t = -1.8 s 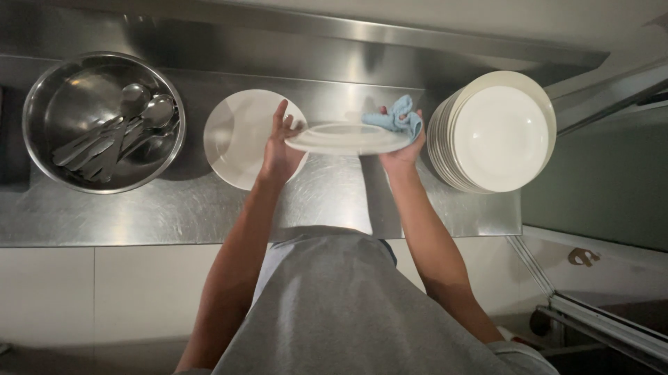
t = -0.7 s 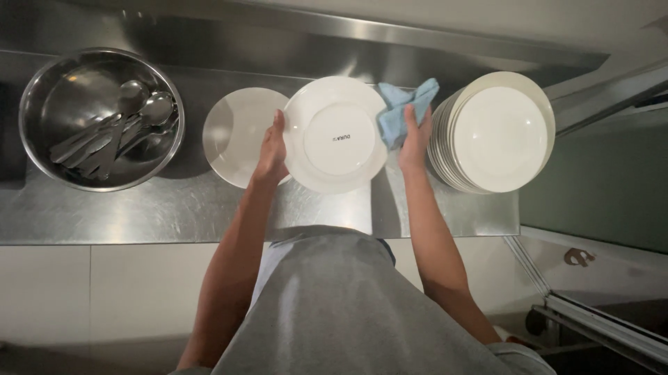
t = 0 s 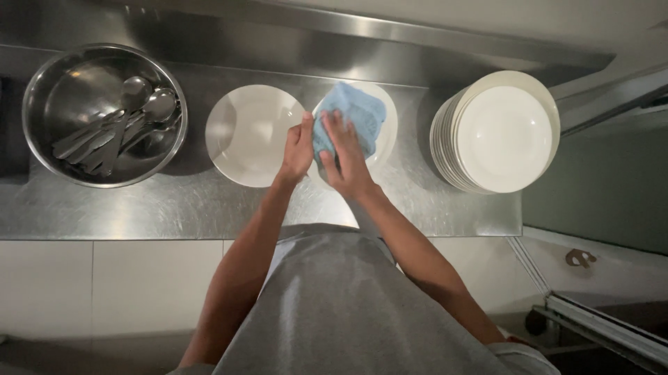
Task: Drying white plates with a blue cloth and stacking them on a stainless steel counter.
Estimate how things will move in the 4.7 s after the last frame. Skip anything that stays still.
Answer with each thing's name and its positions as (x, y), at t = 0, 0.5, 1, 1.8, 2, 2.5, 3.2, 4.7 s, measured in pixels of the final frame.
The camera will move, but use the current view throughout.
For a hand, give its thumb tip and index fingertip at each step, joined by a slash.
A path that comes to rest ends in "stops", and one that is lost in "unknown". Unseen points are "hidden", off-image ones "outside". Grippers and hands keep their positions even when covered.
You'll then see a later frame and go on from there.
white plate: (354, 133) (346, 141) (347, 142) (336, 134) (328, 128) (330, 127) (335, 154) (329, 126)
blue cloth: (351, 120) (356, 113) (358, 117) (363, 120) (366, 129) (373, 139) (375, 130) (375, 126)
left hand: (307, 116)/(324, 135) (319, 121)/(319, 147) (315, 122)/(322, 143) (292, 119)/(309, 139) (278, 117)/(294, 140) (273, 121)/(289, 115) (324, 102)/(330, 113) (276, 113)/(298, 123)
right hand: (322, 153)/(327, 118) (346, 115)/(352, 88) (352, 117)/(363, 92) (374, 109)/(382, 97) (376, 115)/(377, 110) (386, 118)/(378, 121) (373, 115)/(375, 120) (376, 116)/(385, 110)

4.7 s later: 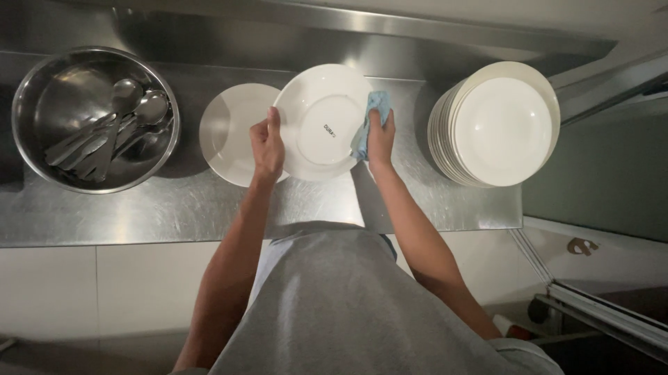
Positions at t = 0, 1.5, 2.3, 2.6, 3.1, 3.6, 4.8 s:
white plate: (326, 122) (340, 124) (335, 133) (340, 127) (336, 133) (326, 127) (341, 144)
blue cloth: (373, 121) (358, 107) (356, 111) (328, 125) (354, 110) (374, 129) (385, 114)
left hand: (272, 111)/(294, 120) (296, 109)/(318, 115) (286, 118)/(311, 121) (286, 117)/(311, 122) (288, 115)/(313, 118) (271, 113)/(298, 114) (282, 138)/(268, 97)
right hand: (373, 110)/(383, 103) (342, 125)/(347, 104) (347, 123)/(350, 97) (307, 155)/(301, 127) (347, 108)/(356, 83) (379, 112)/(377, 115) (407, 111)/(393, 109)

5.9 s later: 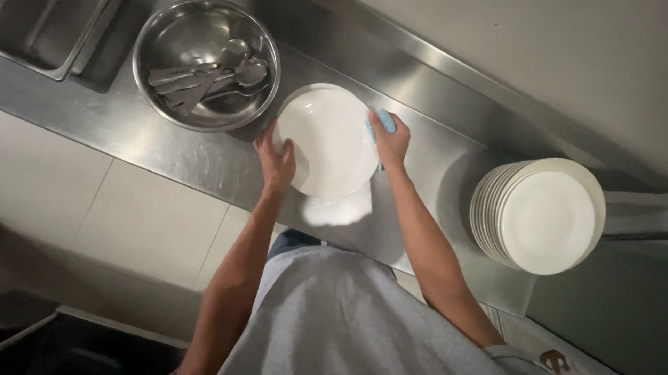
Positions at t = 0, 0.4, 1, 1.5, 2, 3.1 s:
white plate: (327, 143) (323, 127) (322, 124) (325, 128) (328, 132) (357, 144)
blue cloth: (383, 123) (378, 116) (376, 113) (388, 130) (402, 146) (540, 237)
left hand: (289, 143)/(274, 119) (289, 128)/(274, 105) (288, 128)/(275, 105) (288, 129)/(277, 104) (290, 129)/(278, 107) (485, 197)/(492, 182)
right hand: (372, 113)/(376, 118) (367, 105)/(371, 108) (364, 104)/(372, 106) (385, 112)/(393, 114) (411, 127)/(414, 129) (570, 226)/(565, 227)

